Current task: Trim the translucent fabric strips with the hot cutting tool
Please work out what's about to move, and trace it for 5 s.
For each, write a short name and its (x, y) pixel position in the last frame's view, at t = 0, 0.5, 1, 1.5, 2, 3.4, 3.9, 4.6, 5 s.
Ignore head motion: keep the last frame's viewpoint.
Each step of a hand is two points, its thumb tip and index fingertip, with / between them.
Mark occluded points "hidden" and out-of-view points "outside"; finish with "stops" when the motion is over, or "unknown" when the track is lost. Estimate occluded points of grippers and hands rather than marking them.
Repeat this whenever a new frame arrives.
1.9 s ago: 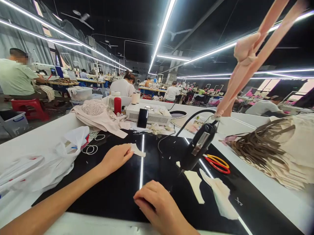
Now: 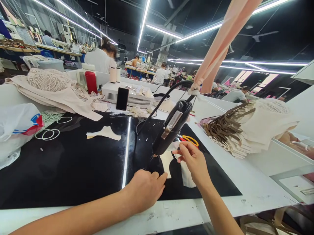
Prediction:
translucent fabric piece: (173, 149) (191, 149) (163, 193) (132, 193) (117, 184) (129, 209) (121, 168) (119, 162) (119, 162)
left hand: (162, 187)/(163, 176) (161, 187)/(164, 176) (160, 180)/(158, 186) (136, 180)/(132, 183) (120, 173)/(115, 175) (121, 208)/(119, 215) (115, 170)/(118, 172) (112, 173)/(119, 166) (111, 173)/(119, 170)
right hand: (180, 143)/(178, 148) (216, 144)/(203, 149) (183, 178)/(172, 191) (151, 187)/(147, 186) (133, 190)/(133, 193) (139, 198)/(131, 187) (132, 176)/(128, 179) (185, 167)/(184, 167) (188, 181)/(187, 179)

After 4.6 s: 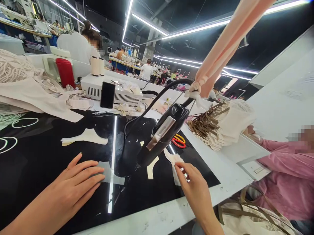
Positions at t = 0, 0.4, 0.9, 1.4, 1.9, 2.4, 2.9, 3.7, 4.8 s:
translucent fabric piece: (175, 161) (175, 161) (175, 161) (176, 164) (176, 163) (176, 163) (177, 164) (180, 163) (190, 157)
left hand: (97, 186)/(107, 177) (96, 186)/(107, 181) (96, 186)/(107, 182) (98, 187)/(107, 182) (98, 188)/(106, 181) (97, 188)/(106, 181) (97, 186)/(107, 180) (97, 189)/(106, 180) (177, 190)/(176, 176)
right hand: (176, 168)/(174, 167) (179, 180)/(177, 177) (181, 179)/(177, 182) (188, 174)/(183, 175) (181, 181)/(176, 182) (183, 177)/(179, 182) (188, 171)/(183, 173) (196, 163)/(188, 164) (213, 159)/(200, 156)

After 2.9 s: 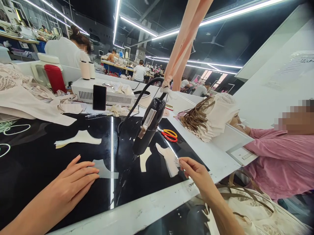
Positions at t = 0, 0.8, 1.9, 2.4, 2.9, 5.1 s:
translucent fabric piece: (170, 157) (171, 156) (179, 149) (184, 155) (151, 204) outside
left hand: (93, 183)/(102, 178) (92, 185)/(101, 177) (170, 180)/(169, 169) (170, 186)/(171, 182) (148, 229)/(149, 206) unknown
right hand: (177, 161)/(175, 164) (184, 153)/(178, 156) (195, 147)/(186, 147) (197, 155)/(188, 156) (168, 215)/(155, 218) outside

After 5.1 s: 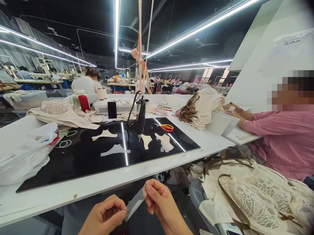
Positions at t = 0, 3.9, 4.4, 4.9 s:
translucent fabric piece: (116, 149) (116, 149) (117, 150) (131, 153)
translucent fabric piece: (135, 202) hidden hidden (157, 166)

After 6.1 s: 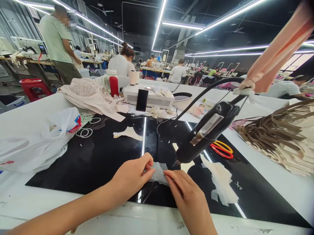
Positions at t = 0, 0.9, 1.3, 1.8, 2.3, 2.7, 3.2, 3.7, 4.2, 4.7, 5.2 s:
translucent fabric piece: (157, 174) (154, 174) (153, 174) (156, 167) (156, 167) (156, 167) (160, 178) stops
translucent fabric piece: (158, 172) (154, 170) (154, 170) (158, 164) (158, 165) (158, 165) (161, 177) (162, 179) stops
black hot cutting tool: (207, 132) (207, 132) (207, 132) (207, 132) (207, 132) (207, 132) (207, 132) (204, 132) (195, 132) (195, 132) (192, 133)
left hand: (151, 169)/(150, 169) (148, 167)/(145, 173) (146, 167)/(144, 172) (161, 178)/(160, 174) (161, 178)/(159, 173) (161, 178)/(160, 172) (160, 185)/(160, 177) (161, 188)/(160, 179) (162, 190)/(158, 181) stops
right hand: (170, 177)/(162, 175) (165, 174)/(160, 170) (165, 173)/(160, 170) (167, 174)/(161, 171) (168, 173)/(161, 172) (166, 174)/(161, 171) (185, 178)/(182, 172) (188, 137)/(199, 119) (173, 138)/(190, 128) (174, 136)/(190, 128) (172, 137)/(186, 131)

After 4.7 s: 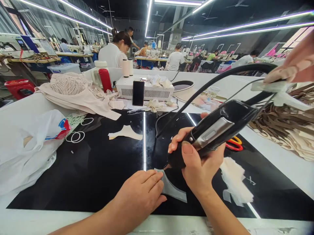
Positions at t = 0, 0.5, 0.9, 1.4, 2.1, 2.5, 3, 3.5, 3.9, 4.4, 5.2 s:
black hot cutting tool: (212, 134) (207, 134) (205, 134) (206, 135) (199, 134) (238, 142) (310, 181) (304, 188) (305, 187) outside (292, 170)
left hand: (169, 197)/(162, 183) (169, 196)/(163, 183) (171, 197)/(163, 185) (170, 197)/(163, 185) (170, 196)/(163, 184) (168, 196)/(165, 185) (167, 195)/(167, 185) (178, 196)/(176, 185) (180, 195)/(178, 192) (178, 193)/(179, 193) (188, 208)/(186, 200)
right hand: (181, 139)/(200, 125) (178, 139)/(195, 129) (178, 140)/(195, 129) (176, 140)/(195, 129) (170, 138)/(187, 129) (200, 149)/(214, 137) (245, 184)/(267, 145) (242, 190)/(262, 150) (240, 189)/(261, 151) (247, 185)/(271, 148) (236, 172)/(263, 146)

